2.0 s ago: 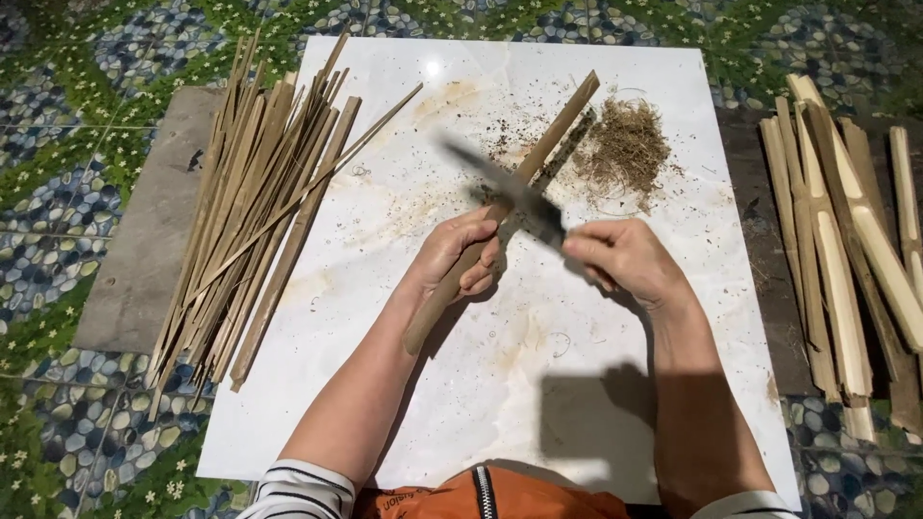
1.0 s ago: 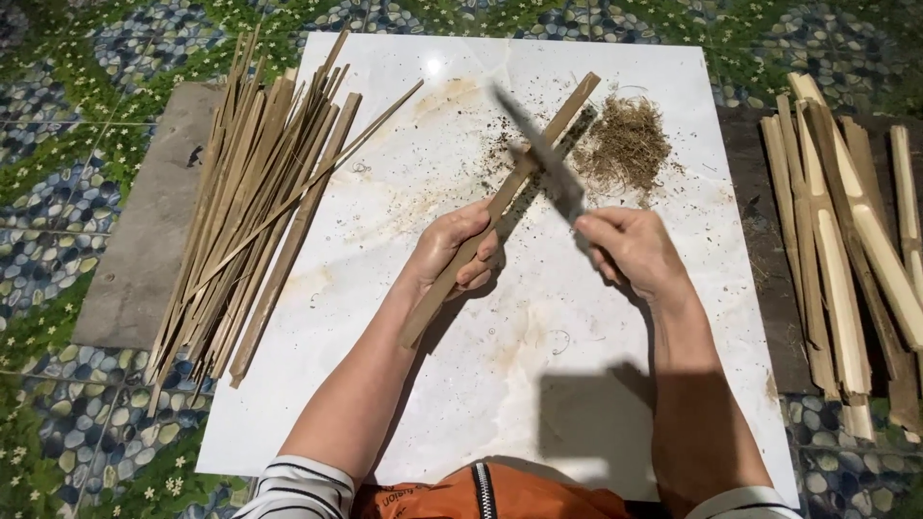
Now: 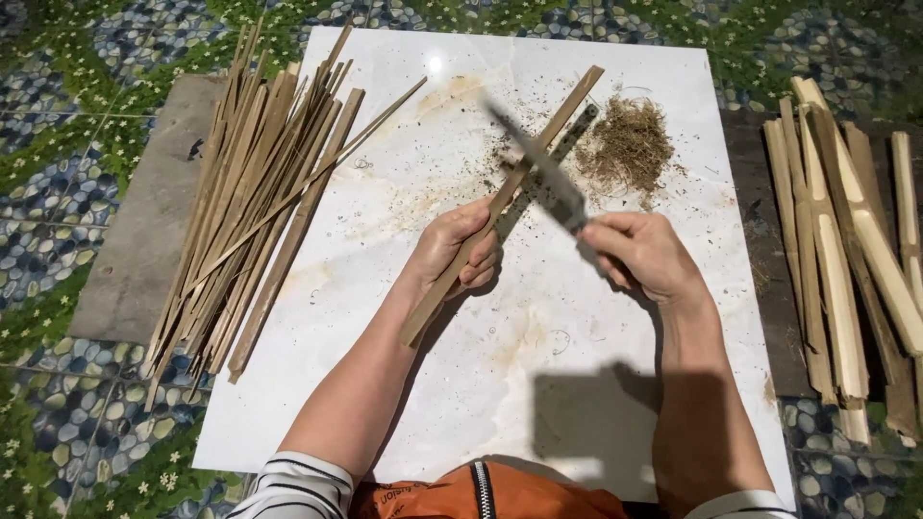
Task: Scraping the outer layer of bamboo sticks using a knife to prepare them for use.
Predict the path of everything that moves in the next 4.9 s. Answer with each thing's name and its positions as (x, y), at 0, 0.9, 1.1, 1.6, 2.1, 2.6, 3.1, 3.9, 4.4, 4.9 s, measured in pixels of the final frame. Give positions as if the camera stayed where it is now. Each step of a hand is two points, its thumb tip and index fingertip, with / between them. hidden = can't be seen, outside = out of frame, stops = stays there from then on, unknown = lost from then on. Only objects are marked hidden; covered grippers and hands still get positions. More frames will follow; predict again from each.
split bamboo stick: (499, 206) (529, 237) (516, 256) (454, 235) (432, 232) (430, 232) (436, 235) (438, 238) (441, 241) (446, 241)
large steel knife: (561, 195) (738, 129) (722, 140) (515, 199) (525, 160) (518, 186) (534, 177) (549, 157) (524, 201) (552, 156)
left hand: (485, 211)/(511, 194) (482, 255)/(514, 236) (504, 253)/(536, 233) (466, 198)/(487, 184) (445, 190)/(473, 173) (443, 189)/(468, 171) (452, 197)/(478, 179) (460, 195)/(481, 181) (467, 204)/(479, 187) (475, 204)/(480, 176)
right hand: (589, 232)/(584, 234) (680, 172)/(698, 154) (659, 186)/(668, 174) (541, 241)/(543, 238) (552, 204)/(551, 194) (549, 213)/(543, 203) (562, 209)/(557, 198) (569, 189)/(569, 183) (559, 228)/(554, 215) (578, 200)/(574, 194)

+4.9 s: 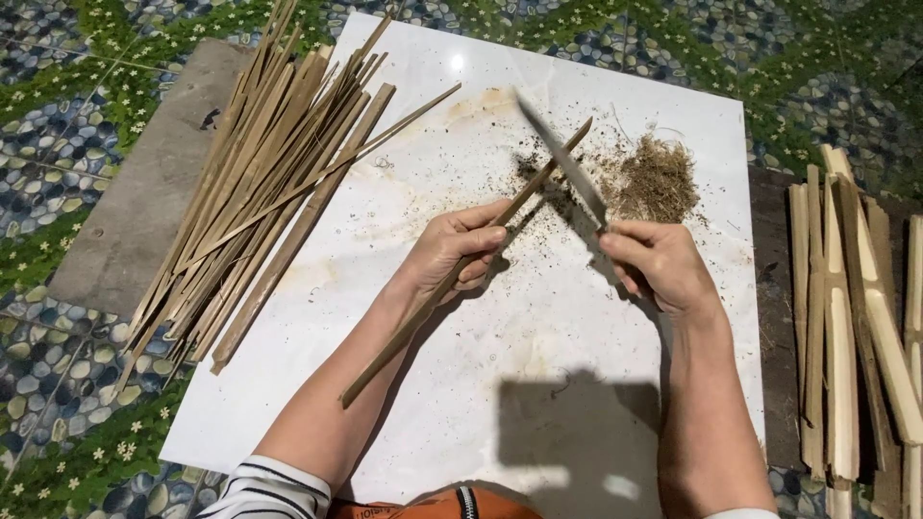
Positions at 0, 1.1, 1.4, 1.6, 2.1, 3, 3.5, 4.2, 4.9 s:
split bamboo stick: (463, 261) (473, 263) (474, 265) (474, 265) (470, 266) (471, 269) (468, 273) stops
large steel knife: (586, 190) (558, 229) (570, 219) (605, 182) (600, 192) (615, 187) (600, 205) stops
left hand: (501, 229)/(508, 198) (492, 235)/(514, 220) (498, 232)/(523, 205) (500, 234)/(529, 206) (497, 235)/(527, 210) (498, 243)/(525, 214) (501, 249)/(524, 215) (503, 260)/(520, 217) (503, 264)/(517, 222)
right hand: (606, 240)/(601, 233) (598, 268)/(589, 255) (604, 268)/(599, 252) (622, 232)/(615, 223) (619, 234)/(613, 227) (627, 252)/(621, 246) (626, 252)/(621, 246) (624, 256)/(617, 247) (619, 246)/(614, 240)

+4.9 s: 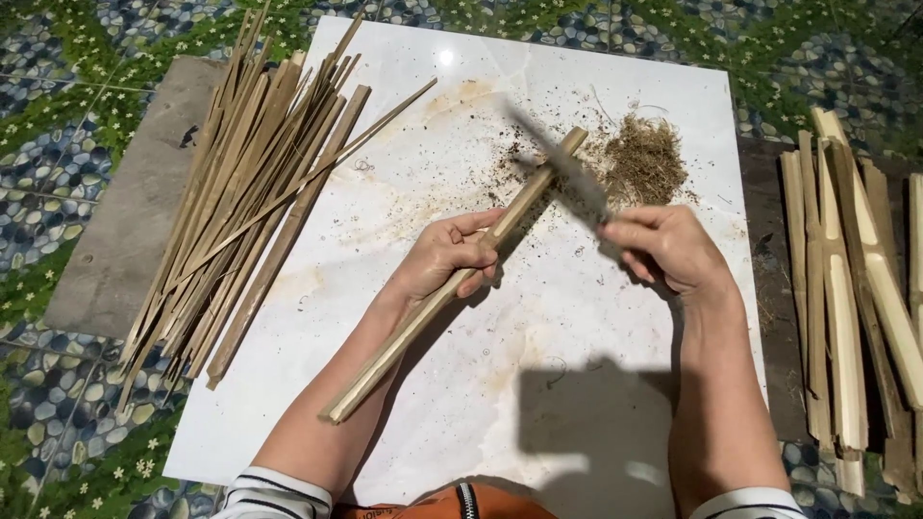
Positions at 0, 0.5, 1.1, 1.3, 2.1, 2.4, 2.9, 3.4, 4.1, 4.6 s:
large steel knife: (583, 192) (565, 223) (566, 211) (574, 191) (570, 211) (581, 197) (580, 190) (550, 235) (546, 232) (554, 221)
left hand: (490, 257)/(503, 213) (491, 255)/(500, 217) (488, 241)/(496, 216) (486, 234)/(494, 215) (490, 225)/(508, 209) (491, 231)/(508, 209) (492, 235)/(507, 215) stops
right hand: (609, 229)/(605, 223) (603, 254)/(594, 249) (598, 245)/(591, 238) (596, 231)/(592, 229) (598, 245)/(593, 237) (607, 234)/(604, 224) (604, 227)/(599, 220) (597, 269)/(588, 259) (587, 264)/(577, 255) (590, 255)/(581, 248)

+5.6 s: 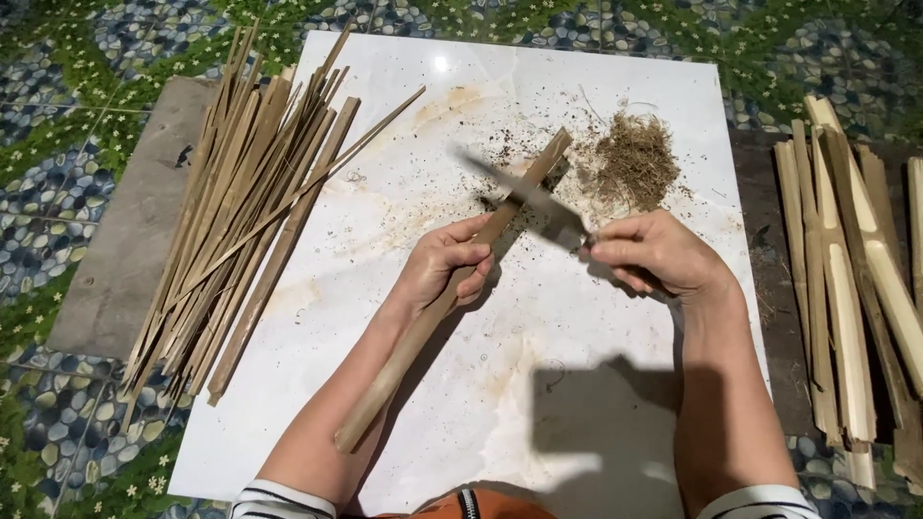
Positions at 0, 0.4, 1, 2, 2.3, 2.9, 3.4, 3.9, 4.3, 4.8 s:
split bamboo stick: (451, 285) (452, 288) (450, 292) (458, 303) (458, 303) (458, 301) (455, 298) stops
large steel knife: (557, 216) (567, 194) (586, 174) (578, 196) (572, 197) (571, 196) (546, 234) (558, 208) (551, 219) (592, 169)
left hand: (482, 249)/(494, 213) (484, 245)/(496, 214) (481, 243)/(496, 215) (495, 271)/(502, 221) (495, 270)/(502, 222) (493, 269)/(496, 222) (490, 260)/(493, 216) (485, 260)/(493, 218) (484, 257)/(492, 215) (485, 248)/(502, 213)
right hand: (592, 251)/(585, 246) (599, 227)/(596, 227) (608, 218)/(602, 218) (605, 231)/(598, 227) (602, 232)/(594, 225) (599, 234)/(592, 231) (585, 260)/(575, 257) (590, 243)/(584, 237) (589, 252)/(578, 244) (610, 208)/(602, 212)

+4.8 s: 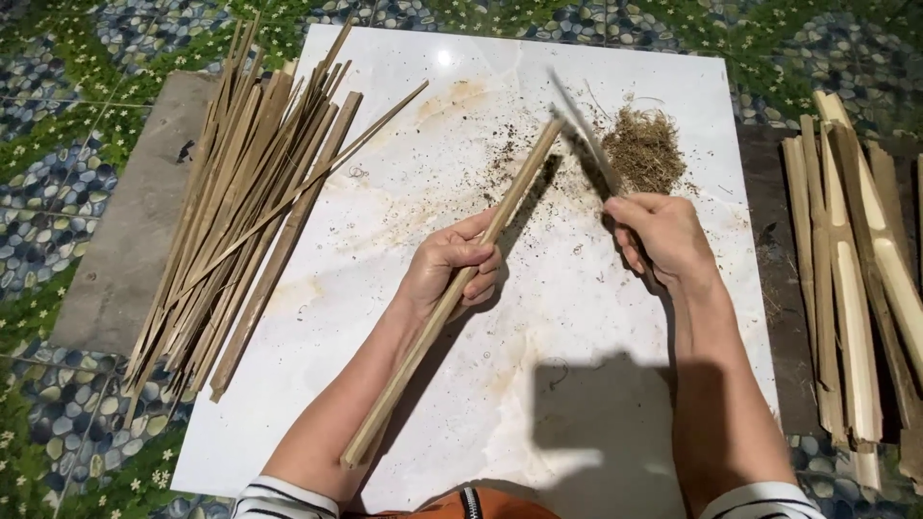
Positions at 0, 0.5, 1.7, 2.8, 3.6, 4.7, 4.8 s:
split bamboo stick: (454, 290) (418, 191) (435, 204) (482, 223) (470, 195) (491, 207) (488, 203)
large steel knife: (598, 161) (611, 133) (476, 232) (514, 215) (485, 244) (516, 205) (503, 237)
left hand: (489, 244)/(506, 208) (366, 185)/(353, 172) (407, 211)/(407, 210) (464, 253)/(481, 224) (467, 259)/(475, 260) (487, 276)/(483, 231) (482, 275)/(481, 235)
right hand: (616, 202)/(609, 206) (629, 189)/(615, 186) (515, 266)/(505, 266) (549, 255)/(542, 257) (533, 278)/(525, 277) (551, 249)/(550, 258) (545, 273)/(542, 282)

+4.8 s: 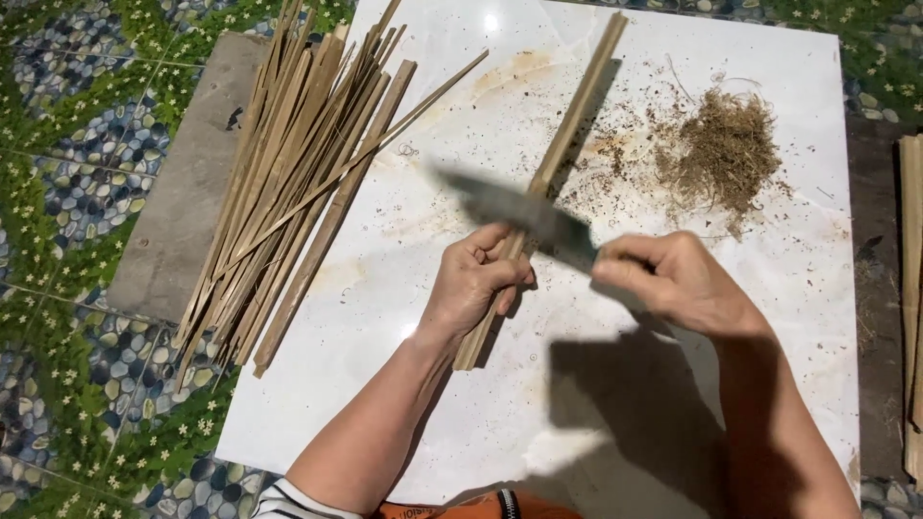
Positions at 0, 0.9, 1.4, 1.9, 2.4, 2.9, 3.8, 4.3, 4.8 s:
large steel knife: (552, 231) (574, 200) (555, 219) (566, 216) (567, 205) (554, 231) (561, 209) (571, 210) (572, 220)
left hand: (524, 273)/(527, 227) (526, 274)/(526, 223) (523, 271)/(522, 221) (523, 274)/(521, 220) (519, 264)/(520, 223) (516, 254)/(519, 225) (517, 260)/(522, 213) (523, 263)/(526, 216) (524, 266)/(535, 214)
right hand: (597, 277)/(592, 284) (612, 254)/(607, 262) (593, 268)/(589, 277) (607, 266)/(604, 274) (601, 258)/(595, 269) (602, 274)/(593, 281) (602, 263)/(596, 266) (611, 258)/(605, 263) (620, 266)/(608, 270)

